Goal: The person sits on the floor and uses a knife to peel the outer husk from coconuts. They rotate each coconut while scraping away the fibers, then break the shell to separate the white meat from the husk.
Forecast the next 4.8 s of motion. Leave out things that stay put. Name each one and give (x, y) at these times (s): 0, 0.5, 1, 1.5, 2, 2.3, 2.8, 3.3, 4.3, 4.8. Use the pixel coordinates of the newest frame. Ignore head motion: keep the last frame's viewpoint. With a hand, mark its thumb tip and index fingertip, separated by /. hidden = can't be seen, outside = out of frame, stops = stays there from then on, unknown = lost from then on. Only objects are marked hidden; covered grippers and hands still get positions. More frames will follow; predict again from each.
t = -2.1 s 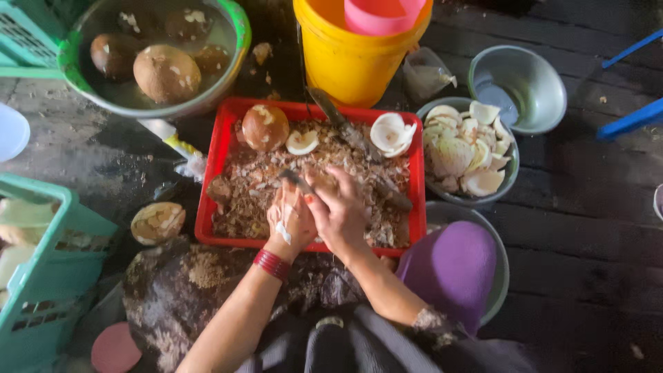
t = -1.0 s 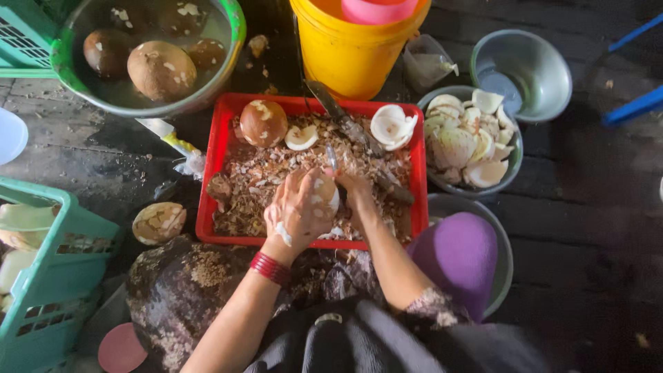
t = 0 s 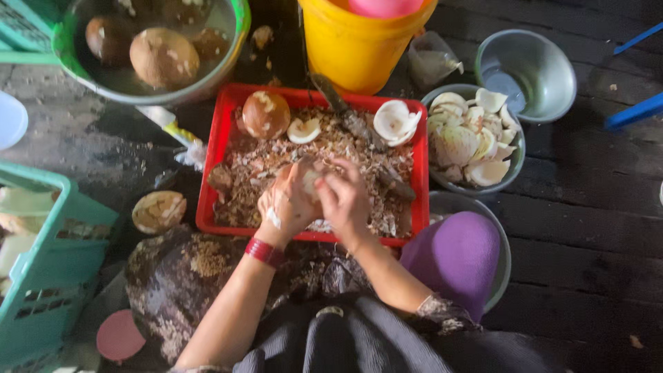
peeled white coconut: (311, 184) (313, 191) (315, 193) (314, 187) (311, 193) (315, 188) (315, 182) (311, 191) (311, 199) (321, 196)
small dark peeling knife: (321, 169) (317, 155) (324, 152) (351, 143) (335, 145) (325, 147) (335, 143) (325, 152) (305, 170) (322, 153)
left hand: (324, 197)/(307, 158) (327, 203)/(313, 161) (327, 212)/(310, 167) (326, 219)/(312, 165) (328, 202)/(311, 160) (326, 214)/(315, 163) (330, 206)/(316, 159) (330, 203)/(319, 161) (331, 213)/(315, 168) (328, 218)/(316, 170)
right hand: (322, 186)/(324, 185) (324, 178)/(323, 177) (325, 172)/(326, 167) (351, 163)/(344, 159) (322, 180)/(322, 175) (327, 170)/(324, 171) (333, 176)/(335, 171) (323, 186)/(326, 181) (327, 182)/(327, 176) (327, 179)/(326, 183)

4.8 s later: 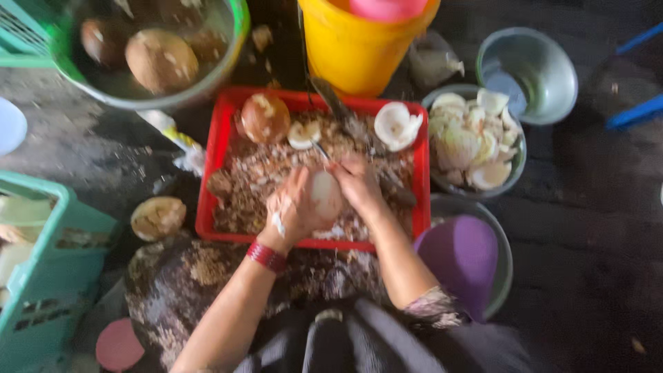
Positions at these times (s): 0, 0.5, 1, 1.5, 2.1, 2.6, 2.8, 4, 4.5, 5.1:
peeled white coconut: (321, 197) (317, 191) (316, 187) (317, 194) (316, 197) (317, 186) (315, 192) (312, 193) (316, 185) (318, 191)
small dark peeling knife: (322, 153) (339, 157) (327, 170) (324, 160) (323, 158) (323, 157) (320, 160) (297, 181) (320, 151) (329, 153)
left hand: (329, 219)/(316, 171) (321, 223)/(313, 171) (331, 197)/(318, 163) (339, 209)/(315, 162) (334, 203)/(304, 156) (337, 211)/(316, 167) (336, 203)/(318, 166) (334, 201)/(310, 157) (335, 210)/(317, 163) (326, 207)/(323, 164)
right hand: (327, 179)/(326, 184) (349, 170)/(337, 177) (328, 174)/(326, 166) (327, 168)/(322, 173) (336, 179)/(336, 180) (327, 181)/(325, 177) (326, 177)/(324, 171) (322, 186)/(322, 183) (329, 170)/(325, 168) (343, 165)/(330, 166)

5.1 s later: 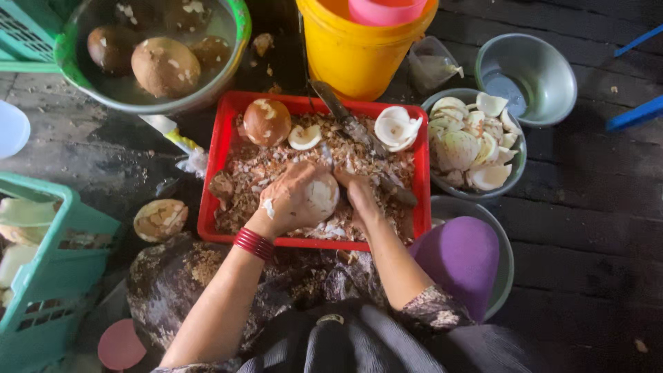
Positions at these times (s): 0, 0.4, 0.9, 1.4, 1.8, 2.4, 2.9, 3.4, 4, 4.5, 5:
small dark peeling knife: (328, 157) (323, 159) (302, 169) (302, 172) (297, 175) (309, 168) (319, 162) (327, 145) (322, 152) (321, 176) (326, 165)
left hand: (325, 212)/(322, 168) (332, 210)/(318, 170) (334, 209)/(312, 159) (330, 205)/(307, 164) (329, 200)/(313, 163) (330, 209)/(309, 170) (333, 219)/(314, 171) (329, 196)/(311, 163) (327, 213)/(316, 169) (337, 203)/(310, 161) (333, 214)/(307, 162)
right hand: (342, 169)/(329, 170) (330, 168)/(322, 183) (318, 172)/(319, 166) (319, 187)/(321, 183) (321, 182)/(321, 177) (329, 173)/(323, 168) (325, 173)/(319, 178) (334, 175)/(328, 183) (328, 174)/(322, 179) (337, 184)/(334, 185) (336, 175)/(334, 174)

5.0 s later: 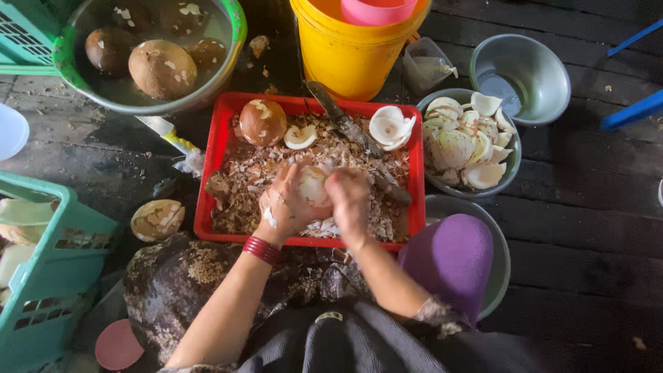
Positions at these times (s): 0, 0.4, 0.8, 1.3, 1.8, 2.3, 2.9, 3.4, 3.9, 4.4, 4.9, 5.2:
small dark peeling knife: (325, 162) (328, 154) (331, 148) (304, 175) (328, 151) (323, 164) (302, 178) (322, 150) (324, 157) (327, 164) (311, 157) (303, 158)
left hand: (331, 209)/(306, 159) (333, 210)/(314, 164) (330, 209)/(318, 167) (329, 201)/(306, 161) (329, 204)/(314, 163) (326, 217)/(315, 168) (327, 198)/(309, 166) (333, 212)/(314, 169) (327, 202)/(311, 165) stops
right hand: (334, 172)/(333, 171) (335, 172)/(330, 175) (337, 173)/(333, 176) (322, 180)/(323, 175) (330, 168)/(320, 172) (333, 163)/(326, 173) (327, 189)/(327, 183) (325, 175)/(320, 175) (323, 179)/(318, 181) (328, 174)/(326, 176) (331, 170)/(333, 166) (324, 172)/(327, 162)

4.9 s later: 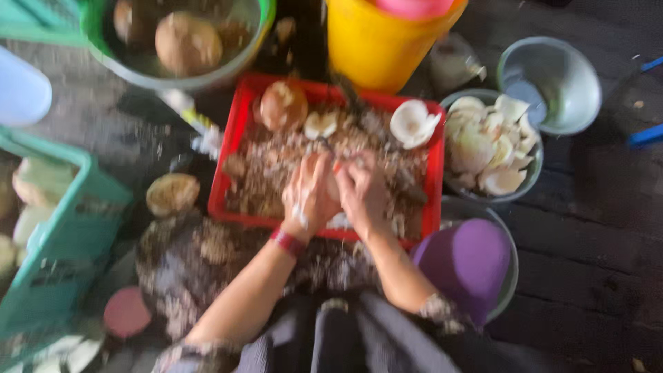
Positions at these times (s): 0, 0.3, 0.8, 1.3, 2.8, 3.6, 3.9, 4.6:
small dark peeling knife: (329, 152) (321, 153) (358, 153) (352, 152) (349, 150) (346, 163) (356, 148) (320, 177)
left hand: (348, 208)/(329, 160) (346, 201)/(328, 159) (345, 212)/(319, 151) (346, 210)/(322, 158) (347, 206)/(323, 156) (342, 215)/(313, 161) (338, 221)/(309, 164) (341, 200)/(324, 161)
right hand: (348, 167)/(350, 163) (341, 168)/(344, 159) (365, 165)/(355, 169) (355, 171)/(348, 173) (355, 172)/(349, 177) (357, 171)/(348, 175) (361, 170)/(350, 164) (331, 188)/(332, 181)

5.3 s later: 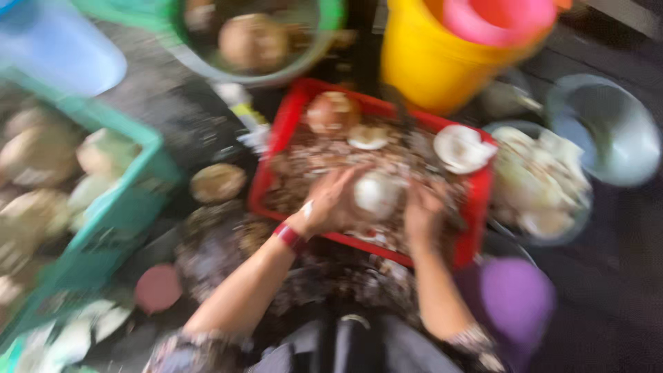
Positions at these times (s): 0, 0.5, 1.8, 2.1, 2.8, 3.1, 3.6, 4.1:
peeled white coconut: (376, 194) (360, 197) (360, 197) (372, 187) (342, 186) (334, 183) (325, 181) (323, 185)
small dark peeling knife: (410, 176) (427, 197) (400, 167) (418, 162) (406, 221) stops
large heavy knife: (407, 121) (407, 121) (407, 121) (407, 121) (407, 121) (417, 129) (410, 133) (337, 207)
translucent plastic pitcher with blue strainers: (67, 52) (45, 46) (192, 107) stops
left hand: (366, 222)/(364, 164) (48, 63)/(8, 29) (361, 218)/(335, 150) (374, 205)/(353, 155) (309, 168)/(345, 165) (302, 169)/(339, 166) (293, 166)/(330, 161) (292, 165)/(324, 159)
right hand: (412, 184)/(412, 180) (416, 206)/(428, 191) (394, 189)/(391, 179) (413, 191)/(406, 180) (437, 211)/(452, 188) (428, 167)/(429, 148) (426, 169)/(437, 138) (355, 236)/(361, 218)

